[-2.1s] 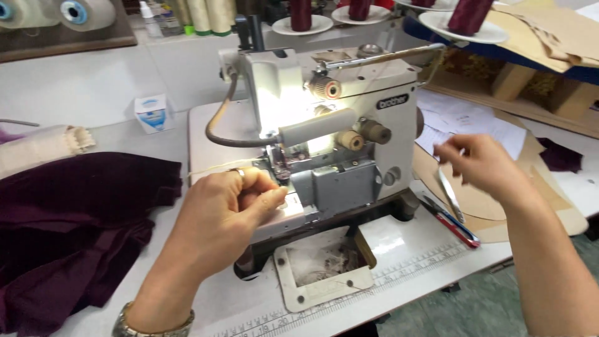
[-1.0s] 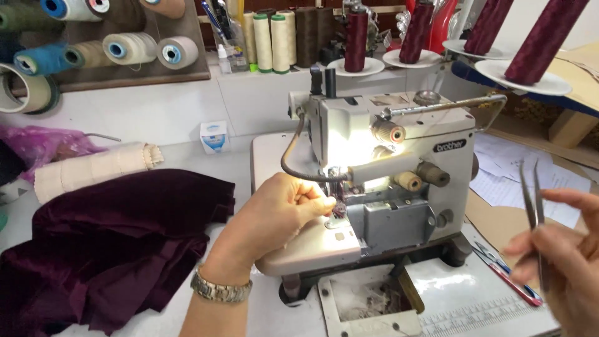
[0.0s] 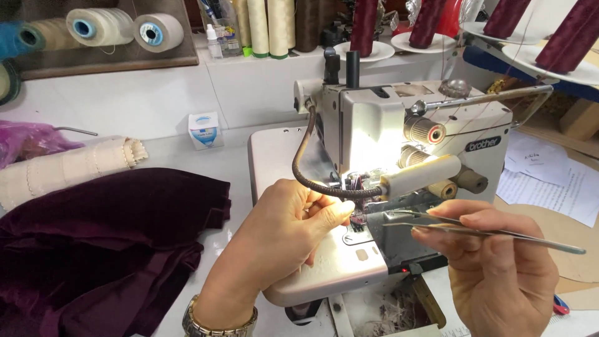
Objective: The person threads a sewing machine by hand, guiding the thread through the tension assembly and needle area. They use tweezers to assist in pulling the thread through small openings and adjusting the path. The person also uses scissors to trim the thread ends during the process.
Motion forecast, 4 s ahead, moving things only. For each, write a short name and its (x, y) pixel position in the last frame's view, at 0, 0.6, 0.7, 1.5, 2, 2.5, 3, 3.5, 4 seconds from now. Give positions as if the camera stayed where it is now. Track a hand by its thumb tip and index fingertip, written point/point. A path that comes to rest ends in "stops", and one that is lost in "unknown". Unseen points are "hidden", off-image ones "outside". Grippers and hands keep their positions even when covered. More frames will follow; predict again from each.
metal tweezers: (482, 233) (440, 244) (439, 243) (436, 248) (433, 252) (432, 252) (421, 262) (408, 253) (404, 249)
thin maroon thread: (356, 206) (356, 208) (356, 208) (357, 209) (356, 211) (353, 216) (352, 207) (343, 200) (341, 199)
left hand: (349, 209)/(309, 236) (354, 211)/(321, 242) (355, 210)/(331, 245) (352, 207)/(347, 242) (352, 207)/(335, 246) (330, 202)/(352, 228) (318, 171)/(313, 217) (316, 172)/(323, 212) (316, 177)/(328, 211)
right hand: (497, 235)/(468, 223) (429, 248)/(432, 231) (430, 250)/(432, 227) (421, 249)/(423, 233) (417, 253)/(415, 242) (421, 254)/(416, 246) (399, 251)/(392, 247) (386, 241)/(382, 233) (386, 235)/(383, 230)

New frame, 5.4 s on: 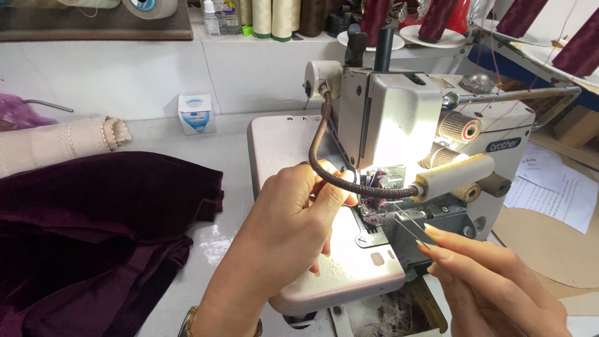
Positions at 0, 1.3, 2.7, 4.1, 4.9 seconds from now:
metal tweezers: (445, 266) (471, 272) (472, 265) (472, 274) (445, 258)
thin maroon thread: (361, 199) (372, 198) (379, 202) (378, 211) (366, 206)
left hand: (334, 189)/(349, 212) (356, 194)/(332, 220) (377, 199)/(339, 221) (373, 207)/(322, 222) (347, 206)/(312, 218)
right hand: (436, 262)/(430, 253) (455, 257)/(439, 264) (448, 254)/(452, 241) (436, 254)/(431, 253) (420, 254)/(426, 236)

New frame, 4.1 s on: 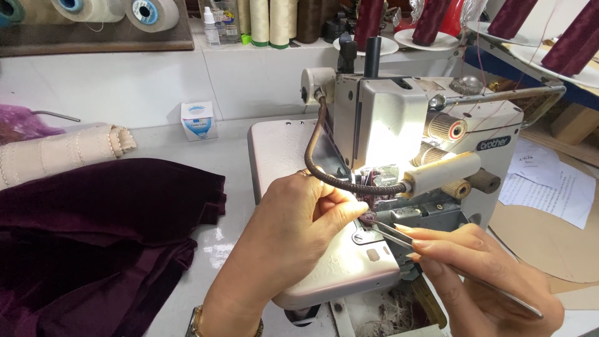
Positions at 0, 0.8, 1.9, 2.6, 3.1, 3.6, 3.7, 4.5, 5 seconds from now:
metal tweezers: (457, 268) (434, 254) (430, 257) (428, 251) (428, 250) (427, 249) (427, 249) (430, 247) (431, 246)
thin maroon thread: (368, 211) (357, 205) (351, 197) stops
left hand: (364, 207)/(314, 222) (340, 206)/(305, 218) (318, 184)/(313, 211) (319, 202)/(300, 214) (319, 202)/(298, 213) (321, 201)/(305, 217) (321, 202)/(309, 217) (322, 203)/(303, 215) (319, 205)/(297, 214)
right hand: (423, 250)/(419, 249) (411, 251)/(416, 234) (402, 241)/(399, 239) (403, 232)/(400, 227) (403, 231)/(401, 225) (403, 228)/(401, 224) (402, 227)/(401, 224) (406, 228)/(405, 224) (408, 228)/(409, 226)

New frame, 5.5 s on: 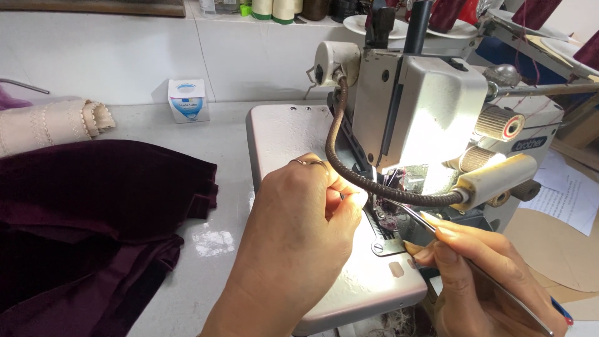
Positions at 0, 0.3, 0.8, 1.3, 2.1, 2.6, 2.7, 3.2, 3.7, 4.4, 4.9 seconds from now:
metal tweezers: (473, 264) (471, 264) (470, 265) (468, 263) (466, 264) (465, 262) (465, 262) (465, 263) (463, 263) (463, 263) (462, 270)
right hand: (441, 237)/(443, 235) (440, 238)/(441, 235) (440, 237)/(440, 235) (439, 236)/(438, 233) (437, 237)/(436, 237) (436, 234)/(434, 233) (436, 235)/(436, 234) (438, 236)/(436, 237) (438, 239)/(435, 237) (435, 235)/(433, 235) (445, 252)/(442, 246)

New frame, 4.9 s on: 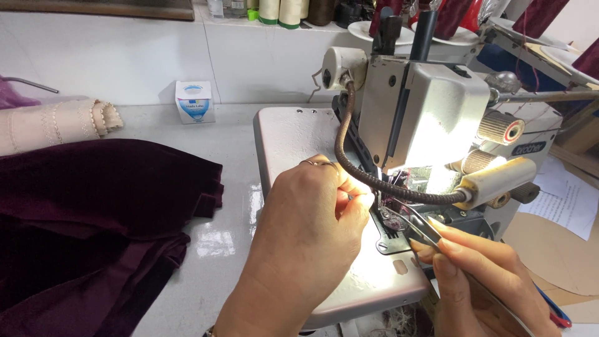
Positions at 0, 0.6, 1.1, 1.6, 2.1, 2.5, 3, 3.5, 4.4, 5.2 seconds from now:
metal tweezers: (463, 269) (496, 237) (475, 225) (470, 223) (465, 223) (462, 223) (537, 297) (463, 267) (495, 258) (449, 253)
left hand: (345, 202)/(324, 219) (344, 206)/(322, 221) (346, 208)/(320, 217) (345, 207)/(321, 220) (345, 207)/(321, 221) (345, 207)/(320, 220) (345, 204)/(320, 217) (343, 204)/(317, 215) (362, 210)/(360, 212) (358, 207)/(368, 209)
right hand: (447, 251)/(444, 245) (501, 229)/(485, 228) (468, 218)/(454, 206) (461, 215)/(453, 207) (456, 215)/(452, 210) (453, 212)/(447, 207) (524, 298)/(509, 259) (456, 282)/(441, 260) (474, 251)/(467, 245) (456, 275)/(428, 254)

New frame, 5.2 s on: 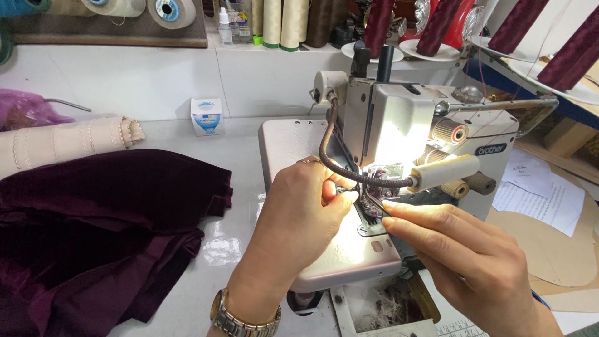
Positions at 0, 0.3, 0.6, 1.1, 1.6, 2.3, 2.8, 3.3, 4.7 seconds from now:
metal tweezers: (402, 223) (424, 227) (440, 223) (445, 224) (460, 228) (470, 247) (471, 250) (488, 238) (450, 224)
thin maroon thread: (358, 193) (358, 193) (360, 193) (365, 194) (366, 214) (397, 262) (398, 260) (341, 195) (316, 182)
left hand: (342, 196)/(350, 198) (338, 196)/(352, 198) (340, 196)/(348, 202) (359, 196)/(344, 205) (357, 219)/(361, 228) (406, 304)/(402, 304) (406, 293)/(402, 292) (316, 194)/(312, 207) (281, 169)/(281, 177)
right hand: (408, 238)/(388, 224) (414, 227)/(401, 217) (426, 217)/(423, 219) (430, 223)/(427, 220) (446, 227)/(439, 219) (454, 238)/(438, 233) (458, 240)/(440, 236) (473, 230)/(457, 218) (423, 215)/(425, 205)

